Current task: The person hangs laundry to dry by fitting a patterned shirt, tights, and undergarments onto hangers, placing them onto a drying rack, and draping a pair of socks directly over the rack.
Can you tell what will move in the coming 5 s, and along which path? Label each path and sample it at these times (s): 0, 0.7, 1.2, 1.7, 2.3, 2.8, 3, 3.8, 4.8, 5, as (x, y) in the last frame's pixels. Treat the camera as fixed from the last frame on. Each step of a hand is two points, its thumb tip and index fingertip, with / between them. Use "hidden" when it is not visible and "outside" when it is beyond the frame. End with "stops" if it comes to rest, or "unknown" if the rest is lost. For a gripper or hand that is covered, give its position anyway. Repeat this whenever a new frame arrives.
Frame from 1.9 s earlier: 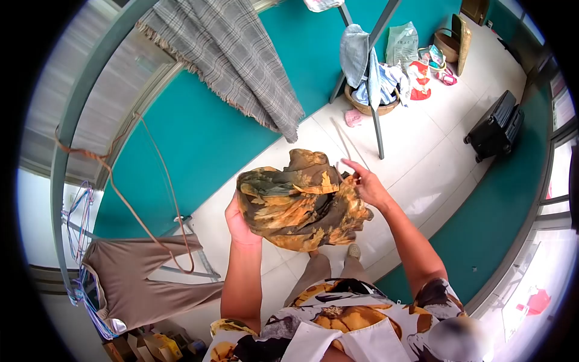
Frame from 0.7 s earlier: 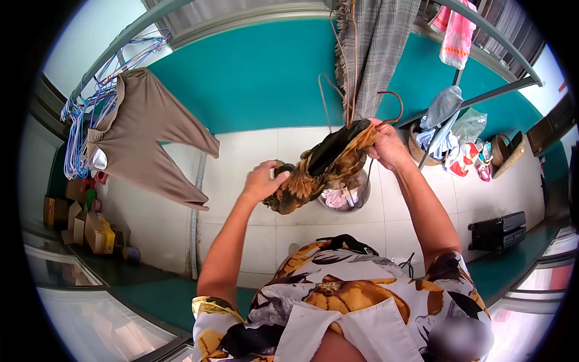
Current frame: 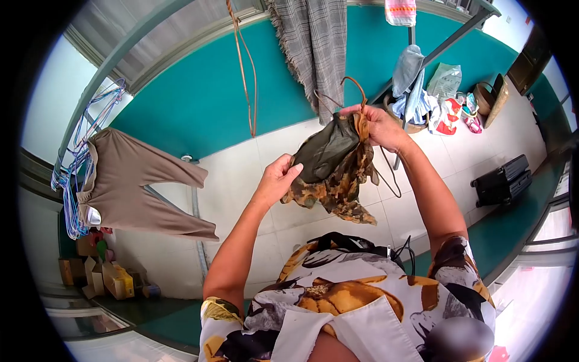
olive and orange leaf-patterned shirt: (333, 170) (309, 166) (274, 190) (225, 192) (159, 231) (155, 223) (146, 216) (139, 180) (126, 173) (131, 178)
brown wire hanger: (362, 122) (358, 118) (370, 134) (349, 111) (139, 199) (112, 198) (97, 194) (101, 131) (94, 134) (92, 141)
left hand: (304, 169)/(300, 169) (265, 173)/(259, 165) (258, 155)/(254, 153) (184, 154)/(187, 142) (92, 217)/(96, 214) (119, 226)/(122, 228) (100, 232)/(104, 231) (103, 163)/(107, 166) (97, 178)/(98, 176) (98, 213)/(88, 218)
right hand: (352, 119)/(344, 121) (347, 124)/(344, 118) (388, 117)/(385, 113) (404, 119)/(374, 120) (138, 191)/(151, 182) (110, 203)/(116, 195) (161, 151)/(169, 144) (194, 135)/(194, 135) (196, 175)/(199, 176) (206, 187)/(209, 187)

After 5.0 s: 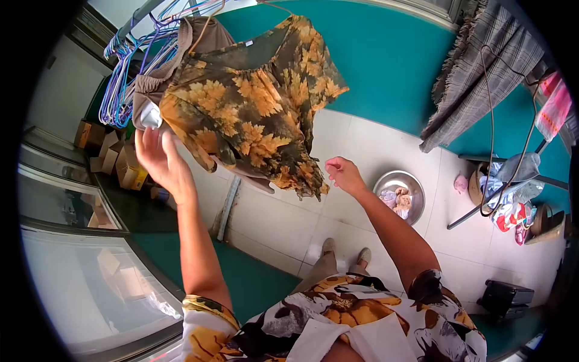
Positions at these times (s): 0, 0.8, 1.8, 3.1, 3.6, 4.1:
olive and orange leaf-patterned shirt: (253, 109) (261, 99) (281, 108) stops
white tights: hidden hidden (399, 204) (409, 182) (412, 256) (403, 214)
left hand: (166, 134)/(142, 131) (247, 172)/(247, 176) (288, 248)/(286, 250) (326, 227)/(324, 228) (380, 199)/(386, 197) (398, 173)/(410, 172)
right hand: (327, 167)/(327, 167) (336, 130)/(336, 128) (384, 232)/(384, 235) (430, 196)/(424, 195) (463, 270)/(455, 264) (425, 251)/(421, 245)

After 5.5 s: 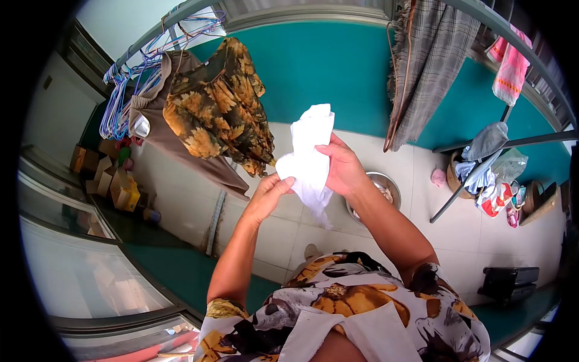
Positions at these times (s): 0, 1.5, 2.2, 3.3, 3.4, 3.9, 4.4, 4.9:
brown wire hanger: (400, 77) (404, 53) (347, 118) (384, 76) (394, 72) (426, 76) (440, 75) (521, 96)
white tights: (310, 161) (281, 163) (314, 151) (375, 136) (370, 138) (369, 109) (338, 110) (360, 111)
left hand: (290, 174)/(299, 174) (240, 114)/(257, 107) (285, 104)/(301, 100) (341, 137)/(347, 127) (322, 132)/(337, 128) (308, 56)/(321, 64) (330, 30)/(338, 39) (347, 11)/(351, 23)
right hand: (320, 142)/(307, 127) (395, 10)/(394, 8) (339, 120)/(347, 118) (393, 75)/(387, 70) (406, 75)/(402, 70) (431, 76)/(427, 69) (445, 64)/(436, 57) (536, 59)/(516, 43)

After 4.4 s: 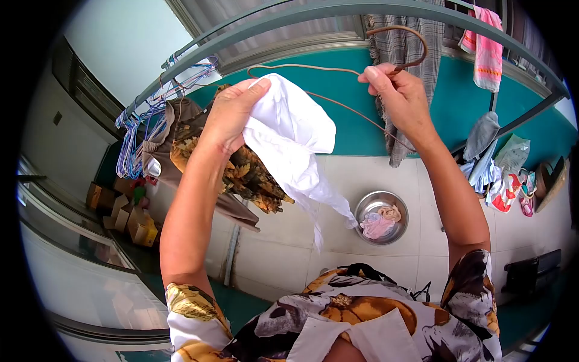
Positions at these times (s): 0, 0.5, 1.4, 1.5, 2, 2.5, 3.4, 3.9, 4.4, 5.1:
brown wire hanger: (348, 91) (338, 86) (307, 112) (294, 117) (279, 106) (235, 61) (241, 63) stops
white tights: (289, 140) (293, 140) (295, 143) (306, 149) (288, 148) (253, 104) (271, 119) stops
turquoise wire hanger: hidden hidden hidden hidden hidden hidden hidden (141, 140) (145, 127) (346, 241)
left hand: (268, 81)/(278, 85) (263, 69)/(274, 74) (224, 101)/(231, 97) (246, 95)/(250, 92) (227, 154)/(234, 151) (205, 108)/(212, 102) (131, 169)/(127, 169) (140, 157)/(137, 157) (139, 141)/(139, 142) (317, 240)/(318, 239)
right hand: (364, 77)/(360, 73) (410, 26)/(381, 27) (294, 124)/(303, 126) (281, 129)/(288, 132) (266, 101)/(274, 102) (267, 94)/(272, 80) (427, 244)/(425, 246) (386, 276)/(388, 279) (387, 271)/(386, 276) (397, 270)/(402, 271)

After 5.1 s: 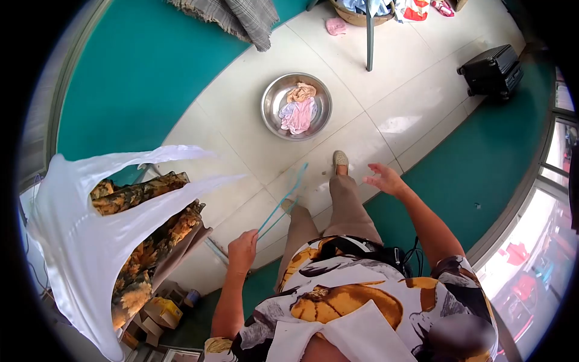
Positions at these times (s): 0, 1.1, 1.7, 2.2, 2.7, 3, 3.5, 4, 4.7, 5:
turquoise wire hanger: (282, 201) (373, 153) (371, 107) (314, 55) hidden hidden hidden hidden (497, 22) (519, 47)
pink underwear: (299, 115) (299, 116) (302, 89) (197, 67) (294, 65) (317, 67) (372, 64) (371, 57) (389, 69) (439, 139)
left hand: (255, 234)/(254, 231) (287, 127)/(280, 127) (288, 107)/(289, 104) unknown
right hand: (365, 179)/(371, 169) (386, 153)/(382, 159) (381, 117)/(382, 122) (319, 75)/(331, 62) unknown

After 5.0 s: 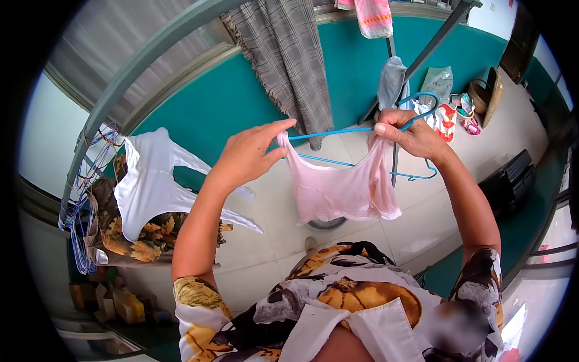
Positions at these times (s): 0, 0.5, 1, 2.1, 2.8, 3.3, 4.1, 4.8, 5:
turquoise wire hanger: (366, 145) (357, 150) (357, 121) (269, 148) (198, 149) (154, 115) (175, 169) (125, 185) (125, 185)
pink underwear: (344, 188) (338, 174) (342, 178) (303, 184) (221, 177) (188, 140) (207, 174) (136, 229) (136, 229)
left hand: (282, 149)/(291, 123) (267, 150)/(269, 147) (258, 134)/(255, 134) (205, 206)/(206, 206) (180, 208)/(181, 207) (150, 162)/(157, 159) (172, 194)/(171, 186) (155, 283)/(158, 276) (135, 286)/(137, 279)
right hand: (376, 127)/(385, 137) (390, 130)/(383, 136) (402, 125)/(398, 121) (368, 116)/(364, 121) (266, 117)/(267, 109) (295, 139)/(294, 138) (330, 179)/(331, 181) (297, 239)/(301, 241) (295, 239)/(298, 241)

